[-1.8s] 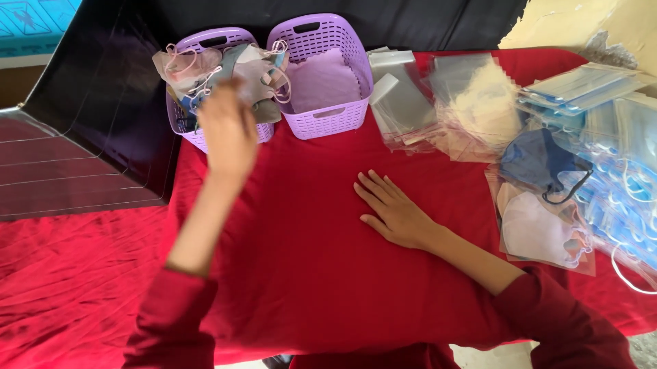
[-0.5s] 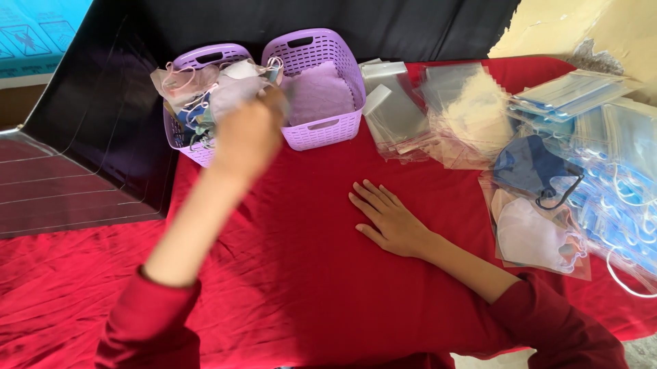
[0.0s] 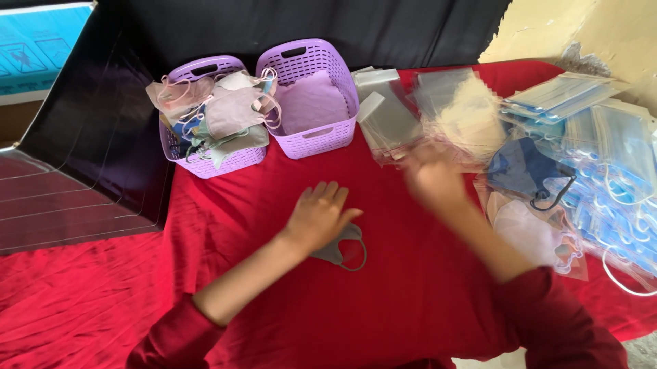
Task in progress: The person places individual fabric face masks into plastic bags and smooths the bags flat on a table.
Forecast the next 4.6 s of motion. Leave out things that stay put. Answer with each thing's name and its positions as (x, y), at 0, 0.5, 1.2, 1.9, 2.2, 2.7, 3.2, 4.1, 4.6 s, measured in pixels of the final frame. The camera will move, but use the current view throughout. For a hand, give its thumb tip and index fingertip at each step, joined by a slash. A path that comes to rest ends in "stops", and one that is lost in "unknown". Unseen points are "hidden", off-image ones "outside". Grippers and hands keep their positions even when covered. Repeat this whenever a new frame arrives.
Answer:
gray fabric face mask: (333, 244) (330, 229) (330, 229) (330, 229) (330, 229) (325, 229) (351, 144) (337, 149) (318, 177)
clear plastic bag: hidden hidden (325, 212) (310, 251) (315, 250) (312, 250) (319, 237) (324, 227) (320, 229)
left hand: (357, 213)/(345, 192) (347, 233)/(334, 198) (276, 173)/(342, 188) (309, 222)/(326, 232) (308, 223)/(324, 224) (313, 226)/(319, 223) (314, 223)/(316, 209) (308, 227)/(315, 208) (307, 219)/(312, 204)
right hand: (410, 166)/(411, 155) (456, 135)/(456, 134) (361, 212)/(346, 212) (355, 192)/(342, 187) (328, 222)/(326, 201) (339, 223)/(328, 199) (380, 145)/(387, 123) (376, 151)/(388, 132) (354, 175)/(358, 153)

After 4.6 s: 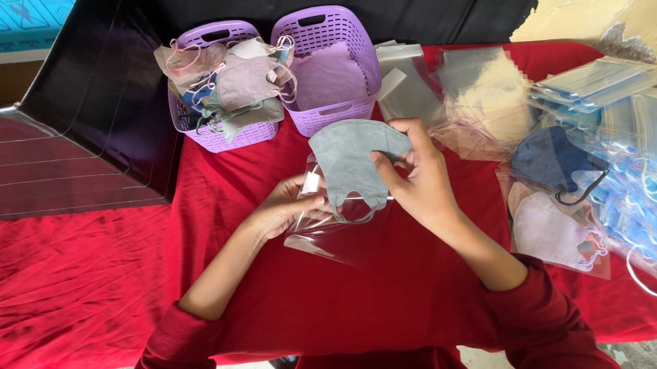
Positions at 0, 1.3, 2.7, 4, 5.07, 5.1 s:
gray fabric face mask: (355, 160) (347, 198) (333, 220) (336, 214) stops
left hand: (323, 202)/(329, 187) (331, 205)/(340, 198) (333, 195)/(335, 193) (329, 186)/(332, 181) (329, 175)/(301, 144) (326, 174)/(285, 138)
right hand: (380, 158)/(387, 135) (357, 169)/(349, 152) (350, 183)/(345, 181) (343, 174)/(338, 170) (348, 162)/(342, 150) (350, 159)/(344, 141)

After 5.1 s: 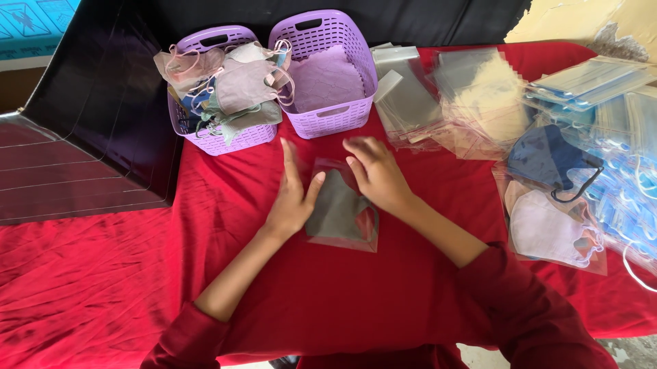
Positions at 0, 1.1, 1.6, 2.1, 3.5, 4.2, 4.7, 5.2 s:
gray fabric face mask: (335, 209) (349, 214) (473, 172) (638, 117) stops
clear plastic bag: (342, 207) (357, 215) (477, 173) (638, 115) stops
pale pink fabric face mask: (243, 84) (243, 84) (243, 84) (243, 84) (249, 80) (262, 66) (352, 180) (367, 197)
left hand: (324, 173)/(284, 139) (345, 214)/(326, 163) (341, 202)/(326, 162) (343, 203)/(327, 164) (253, 109)/(251, 74) (239, 72)/(240, 66) (354, 194)/(353, 188) (379, 224)/(371, 212)
right hand: (348, 159)/(342, 142) (366, 180)/(360, 159) unknown

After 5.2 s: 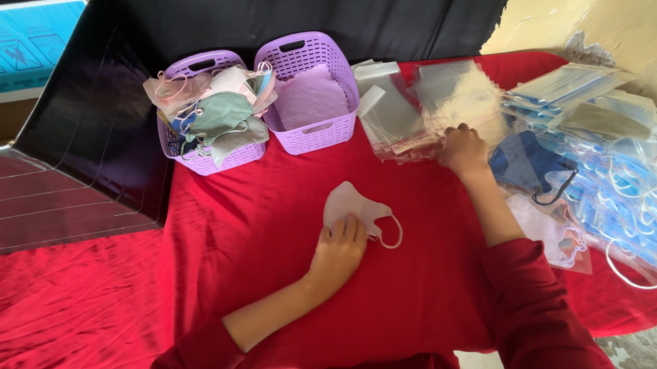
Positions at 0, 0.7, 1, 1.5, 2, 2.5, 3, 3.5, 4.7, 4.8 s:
pale pink fabric face mask: (351, 209) (348, 211) (348, 211) (348, 211) (348, 211) (348, 211) (352, 209) (394, 130) (345, 175) (345, 178)
clear plastic bag: hidden hidden (459, 115) (385, 128) (293, 221) (309, 236) (317, 227) (327, 219) (335, 223) (335, 224)
left hand: (366, 235)/(358, 223) (377, 242)/(360, 221) (375, 241)/(360, 220) (307, 185)/(345, 202) (255, 165)/(315, 189) (307, 212)/(321, 202) (316, 208)/(324, 196) (316, 208)/(325, 191) (322, 218)/(328, 202) (323, 218)/(327, 203)
right hand: (437, 147)/(446, 137) (465, 136)/(469, 135) (469, 134)/(468, 135) (373, 161)/(369, 156) (316, 242)/(319, 241) (352, 192)/(348, 180) (360, 198)/(362, 188) (418, 131)/(427, 126) (372, 176)/(372, 154) (372, 179)/(370, 154)

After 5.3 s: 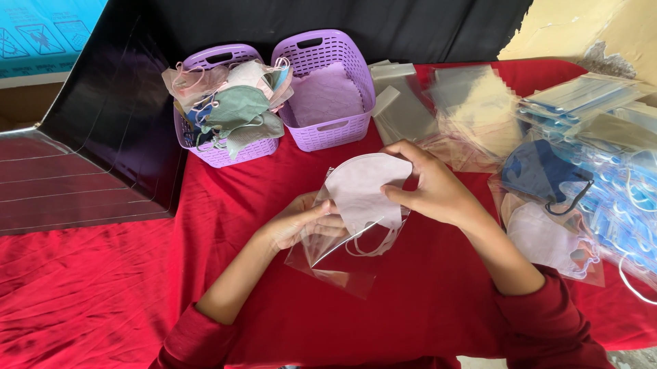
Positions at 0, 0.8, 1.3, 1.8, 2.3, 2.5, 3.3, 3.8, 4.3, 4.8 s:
pale pink fabric face mask: (365, 191) (360, 216) (352, 224) (350, 226) (349, 228) (347, 232) (333, 223) (338, 218) (338, 218) (363, 193)
clear plastic bag: (344, 234) (350, 239) (351, 238) (353, 235) (351, 235) (350, 237) (340, 221) (335, 210) (335, 210) (366, 187)
left hand: (333, 202)/(345, 201) (339, 207)/(346, 219) (342, 205)/(348, 215) (345, 208)/(355, 209) (343, 208)/(356, 206) (340, 206)/(353, 205) (327, 186)/(333, 185) (341, 209)/(331, 180) (342, 209)/(329, 179) (312, 186)/(311, 169)
right hand: (389, 193)/(379, 160) (369, 195)/(358, 176) (364, 195)/(357, 188) (363, 195)/(357, 188) (362, 196)/(356, 191) (359, 206)/(354, 200) (357, 178)/(347, 174) (340, 208)/(334, 181) (342, 210)/(339, 177) (387, 177)/(387, 140)

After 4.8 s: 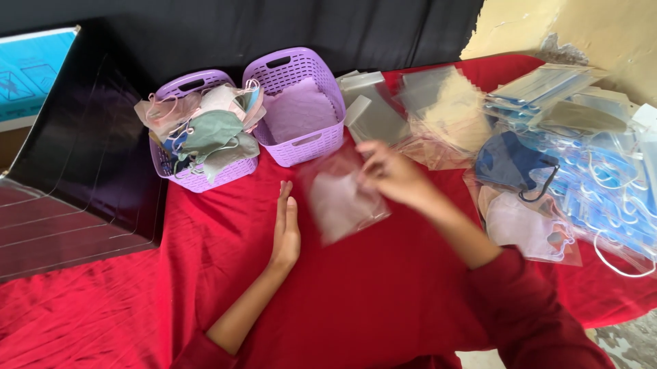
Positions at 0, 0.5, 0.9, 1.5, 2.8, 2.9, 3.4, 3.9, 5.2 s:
pale pink fabric face mask: (341, 201) (591, 101) (590, 104) (587, 112) stops
clear plastic bag: (344, 195) (593, 101) (591, 104) (585, 112) stops
green fabric face mask: (210, 131) (210, 131) (210, 131) (210, 131) (230, 103) (249, 105) (319, 218) (324, 215) (324, 215)
left hand: (291, 199)/(289, 183) (293, 203)/(295, 186) (302, 203)/(297, 186) (324, 215)/(308, 188) (227, 101)/(213, 86) (245, 95)/(227, 85) (314, 206)/(306, 173) (341, 224)/(325, 192) (286, 210)/(317, 216)
right hand: (364, 183)/(360, 146) (649, 105)/(643, 100) (586, 118)/(597, 83) (347, 228)/(337, 200) (350, 224)/(339, 195) (350, 224)/(339, 195) (357, 215)/(346, 195) (457, 152)/(459, 139) (349, 249)/(334, 250)

